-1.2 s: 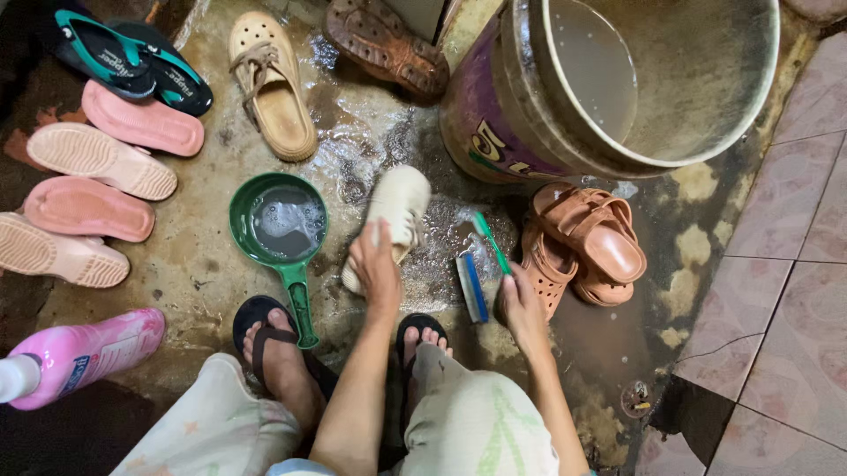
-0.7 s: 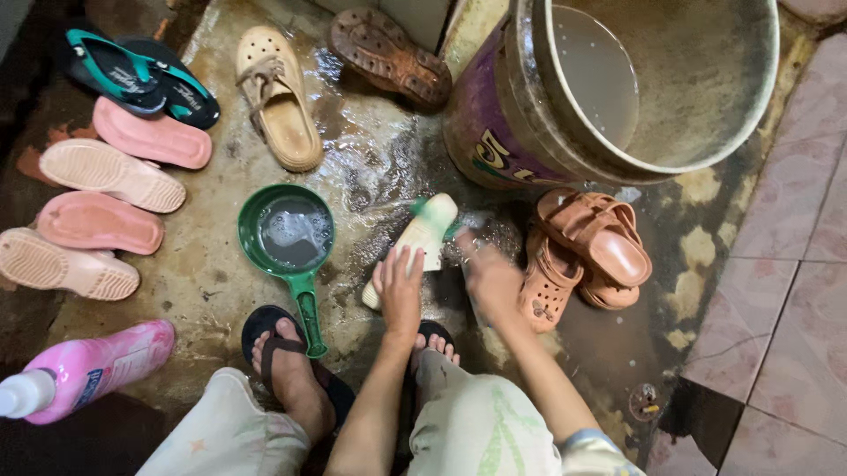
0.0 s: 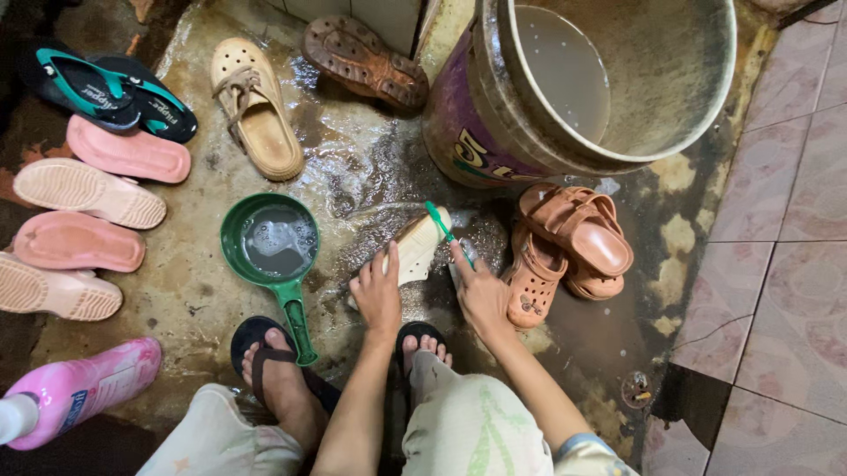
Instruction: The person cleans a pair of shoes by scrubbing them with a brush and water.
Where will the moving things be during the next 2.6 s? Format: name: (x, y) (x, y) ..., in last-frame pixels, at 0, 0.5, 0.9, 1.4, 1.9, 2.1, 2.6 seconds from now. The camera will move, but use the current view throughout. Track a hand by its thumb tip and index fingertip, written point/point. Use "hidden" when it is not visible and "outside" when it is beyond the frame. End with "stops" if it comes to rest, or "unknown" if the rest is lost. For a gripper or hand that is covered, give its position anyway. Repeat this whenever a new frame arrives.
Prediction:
cream lace-up clog shoe: (404, 257) (404, 254) (389, 240) (385, 235) (390, 213) (403, 211) (408, 211)
green toothbrush: (446, 231) (460, 213) (464, 245) stops
blue scrub brush: (459, 271) (459, 271) (463, 294) (489, 314) (534, 406) (493, 447) (478, 365)
left hand: (386, 274)/(391, 242) (387, 286)/(385, 245) (379, 277)/(357, 242) (385, 264)/(368, 225) (345, 237)/(392, 220) (372, 230)/(409, 217) (408, 238)/(383, 203)
right hand: (458, 271)/(454, 242) (474, 248)/(467, 220) (457, 282)/(477, 265) (470, 294)/(486, 264) (522, 286)/(513, 254) (477, 308)/(480, 268) (449, 280)/(444, 263)

